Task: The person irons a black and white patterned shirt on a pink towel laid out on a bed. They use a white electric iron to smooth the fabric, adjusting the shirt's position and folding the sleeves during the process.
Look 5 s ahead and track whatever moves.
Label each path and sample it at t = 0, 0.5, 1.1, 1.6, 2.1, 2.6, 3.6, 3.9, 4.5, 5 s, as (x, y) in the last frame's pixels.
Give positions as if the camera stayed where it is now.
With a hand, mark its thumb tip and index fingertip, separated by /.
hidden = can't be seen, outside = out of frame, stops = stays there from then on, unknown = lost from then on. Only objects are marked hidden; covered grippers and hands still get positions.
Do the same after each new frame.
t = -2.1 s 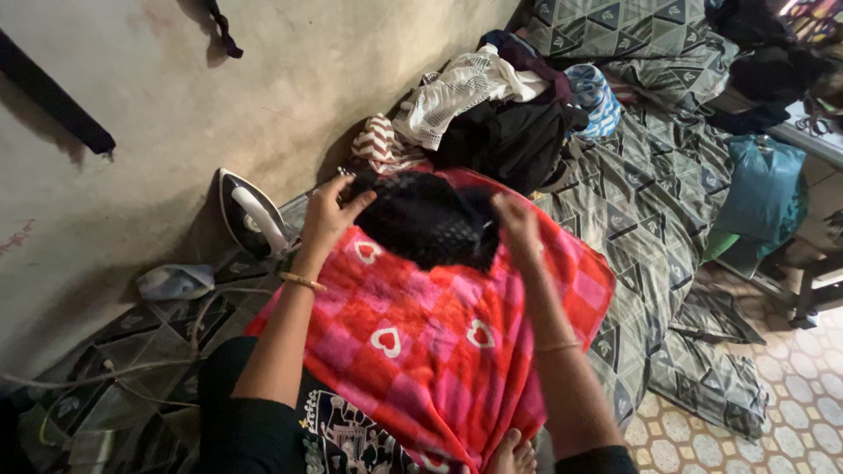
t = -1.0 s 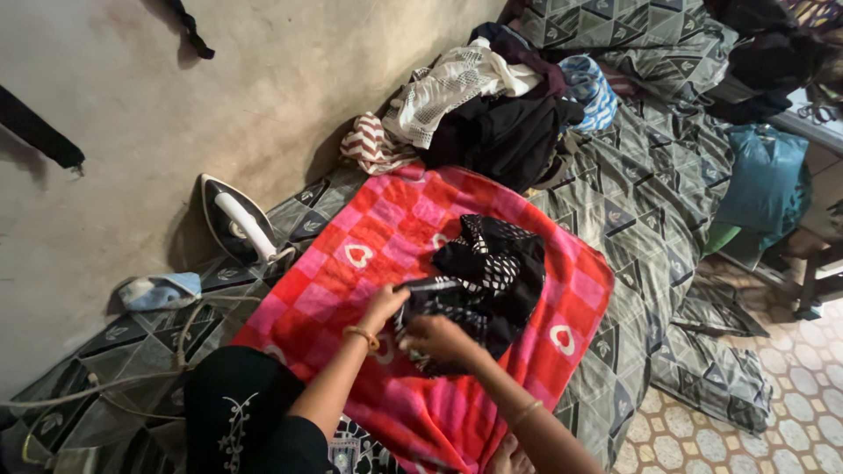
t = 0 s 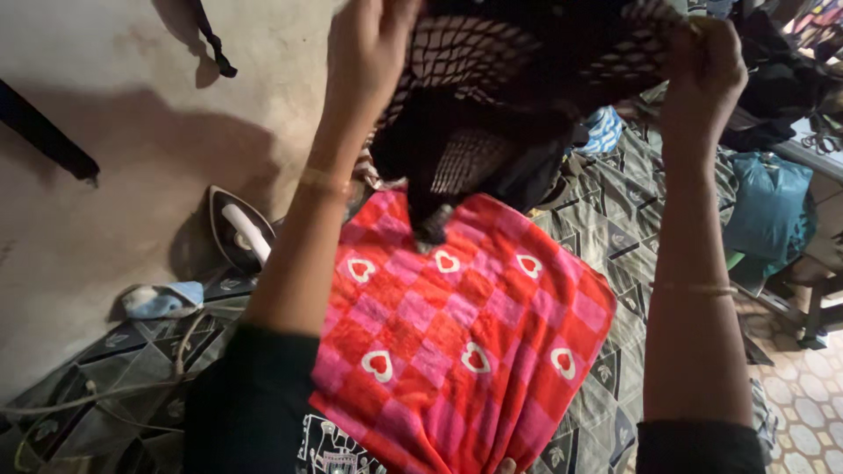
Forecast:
black and white patterned shirt: (507, 86) (448, 253) (446, 254) (443, 262) (435, 287) (435, 287) (454, 280) (445, 278) (434, 286) (439, 301)
pink and red towel with hearts: (448, 329) (448, 329) (448, 329) (448, 329) (448, 329) (448, 329) (427, 328) (426, 321) stops
left hand: (411, 14)/(406, 14) (437, 360)/(434, 352) (421, 293)/(431, 279) (369, 281)/(373, 283) (340, 288)/(340, 282) (365, 231)/(351, 222) (358, 253)/(346, 245) (325, 235)/(314, 226) (356, 253)/(347, 246) (399, 217)/(387, 220)
right hand: (672, 64)/(669, 62) (543, 298)/(546, 283) (436, 304)/(447, 294) (456, 335)/(445, 327) (426, 328)/(424, 324) (473, 244)/(492, 213) (399, 366)/(391, 341) (403, 367)/(396, 333) (375, 370)/(367, 349) (457, 248)/(469, 242)

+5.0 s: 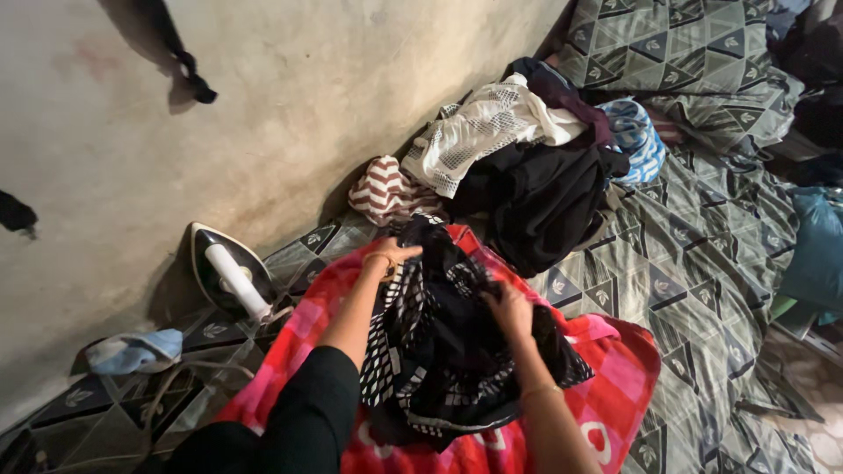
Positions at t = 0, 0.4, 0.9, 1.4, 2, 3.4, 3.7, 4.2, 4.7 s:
black and white patterned shirt: (458, 342) (458, 354) (458, 354) (460, 353) (463, 326) (454, 324) (451, 334) stops
white electric iron: (232, 274) (232, 274) (232, 274) (232, 274) (232, 274) (232, 274) (230, 267) (343, 290) (362, 340)
pink and red towel with hearts: (441, 373) (443, 369) (453, 351) (443, 360) stops
left hand: (420, 246)/(406, 245) (428, 233)/(421, 235) (436, 204)/(429, 198) (403, 283)/(391, 263) (371, 289)/(349, 271) (281, 286)/(242, 283) (272, 282)/(244, 276) (353, 325)/(334, 300) (347, 442)/(349, 447)
right hand: (484, 290)/(498, 283) (544, 320)/(552, 319) (549, 314)/(556, 297) (537, 320)/(548, 313) (525, 342)/(539, 328) (432, 296)/(437, 281) (415, 292)/(417, 278) (357, 306)/(364, 308) (360, 318)/(369, 310)

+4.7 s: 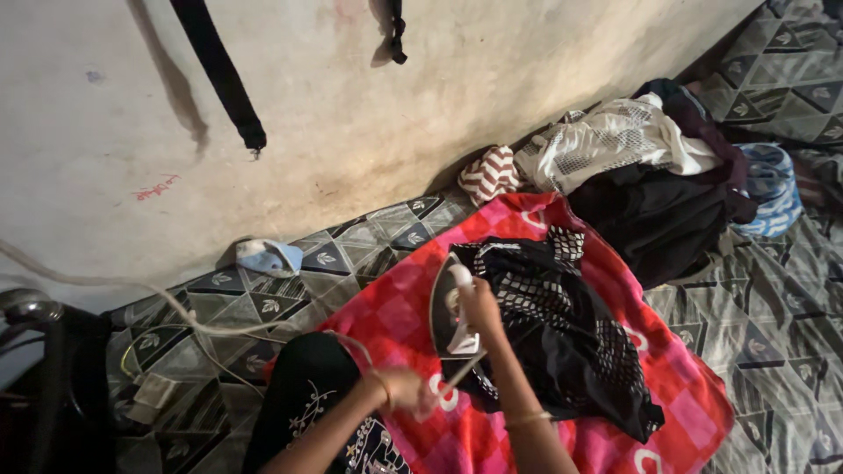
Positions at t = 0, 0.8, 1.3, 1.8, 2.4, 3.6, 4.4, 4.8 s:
white electric iron: (456, 305) (458, 293) (455, 309) (446, 352) (455, 282) (447, 331) (454, 306) (447, 380)
left hand: (418, 386)/(418, 391) (453, 356)/(439, 372) (419, 341)/(409, 348) (460, 258)/(445, 265) (430, 226)/(437, 235) (411, 259)/(418, 275) (410, 250)/(416, 271) (422, 269)/(425, 292)
right hand: (460, 286)/(466, 283) (461, 265)/(468, 248) (459, 286)/(464, 268) (449, 323)/(455, 309) (456, 257)/(465, 244) (452, 307)/(462, 289) (460, 279)/(466, 265) (452, 347)/(458, 331)

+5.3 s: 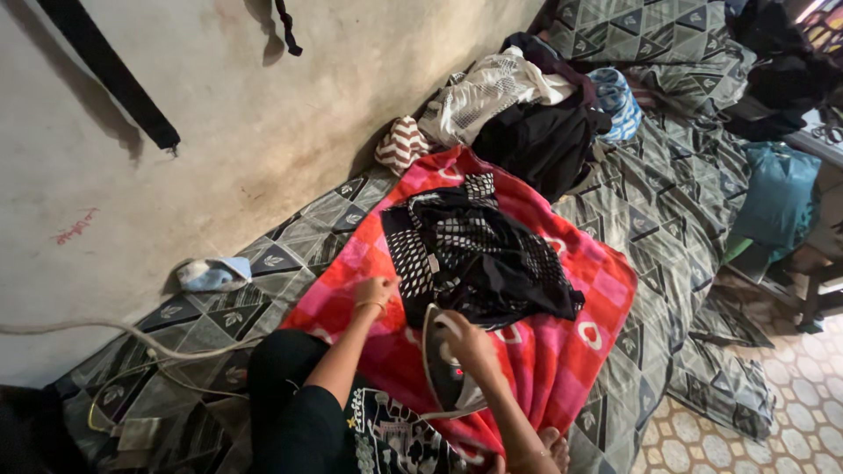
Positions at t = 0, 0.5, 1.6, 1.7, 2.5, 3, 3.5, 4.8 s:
black and white patterned shirt: (477, 261) (467, 254) (461, 247) (463, 251) (461, 236) stops
white electric iron: (450, 358) (512, 326) (555, 318) (556, 318) (532, 311) (329, 213) (314, 221) (321, 226)
left hand: (402, 277)/(391, 288) (412, 309)/(403, 289) (431, 286)/(426, 268) (451, 302)/(455, 280) (386, 235)/(380, 222) (283, 244)/(276, 233) (312, 234)/(311, 224) (399, 268)/(394, 287)
right hand: (445, 331)/(443, 313) (528, 308)/(541, 291) (562, 314)/(601, 313) (563, 313)/(600, 311) (536, 300)/(531, 305) (337, 245)/(342, 230) (327, 262)/(332, 238) (511, 222)/(515, 225)

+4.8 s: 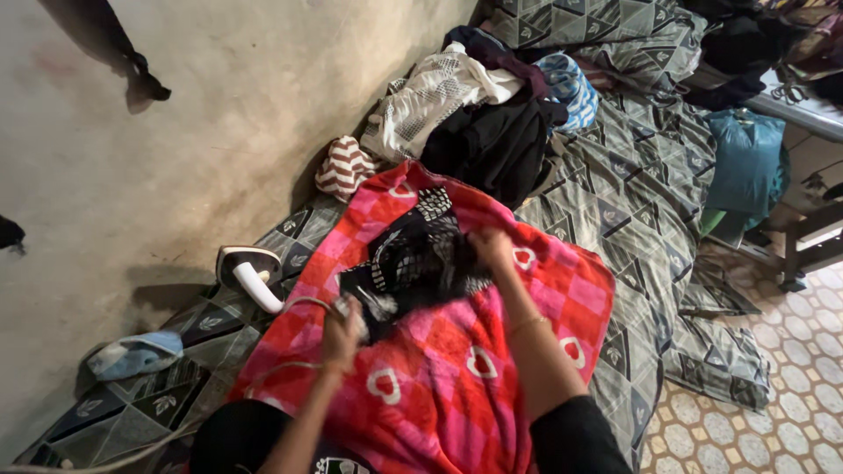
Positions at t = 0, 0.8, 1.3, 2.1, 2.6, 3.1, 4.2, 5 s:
black and white patterned shirt: (419, 261) (449, 307) (444, 308) (449, 301) (450, 296) (449, 305) (455, 315) (453, 314)
left hand: (352, 303)/(352, 323) (456, 423)/(455, 404) (388, 358)/(374, 334) (379, 363)/(361, 335) (446, 427)/(450, 401) (447, 438)/(454, 417) (398, 367)/(387, 356) (410, 329)/(402, 326)
right hand: (470, 231)/(475, 232) (565, 298)/(572, 293) (553, 287)/(561, 278) (528, 261)/(537, 258) (550, 302)/(557, 304) (571, 310)/(582, 305) (522, 264)/(530, 263) (516, 254)/(522, 255)

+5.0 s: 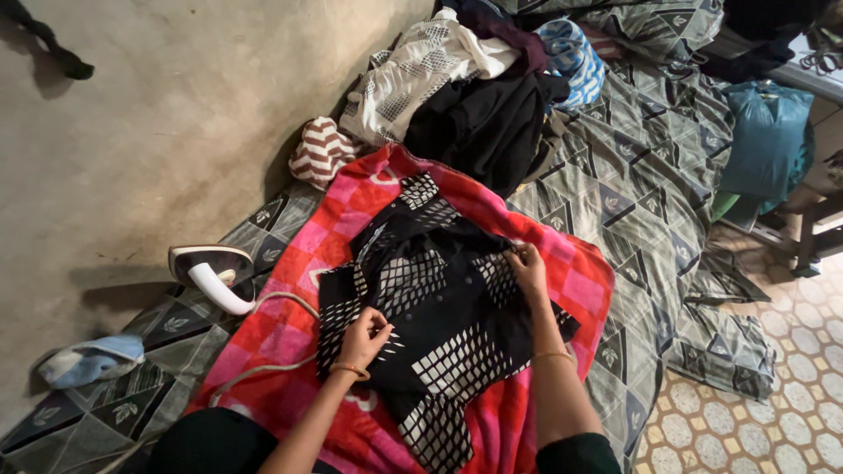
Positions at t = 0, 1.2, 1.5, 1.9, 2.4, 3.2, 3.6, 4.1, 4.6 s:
white electric iron: (213, 276) (213, 276) (213, 276) (213, 276) (201, 245) (443, 350) (498, 350) (489, 361) (444, 349)
left hand: (391, 325)/(382, 322) (441, 352)/(428, 314) (428, 344)/(422, 327) (220, 287)/(210, 288) (200, 295)/(206, 293) (365, 377)/(356, 365) (408, 420)/(406, 413) (383, 384)/(371, 335) (373, 352)/(358, 322)
right hand: (506, 247)/(513, 247) (484, 340)/(499, 309) (513, 321)/(539, 307) (294, 298)/(298, 283) (217, 275)/(236, 263) (481, 309)/(465, 324) (536, 318)/(523, 327) (522, 323)/(508, 337) (466, 313)/(457, 323)

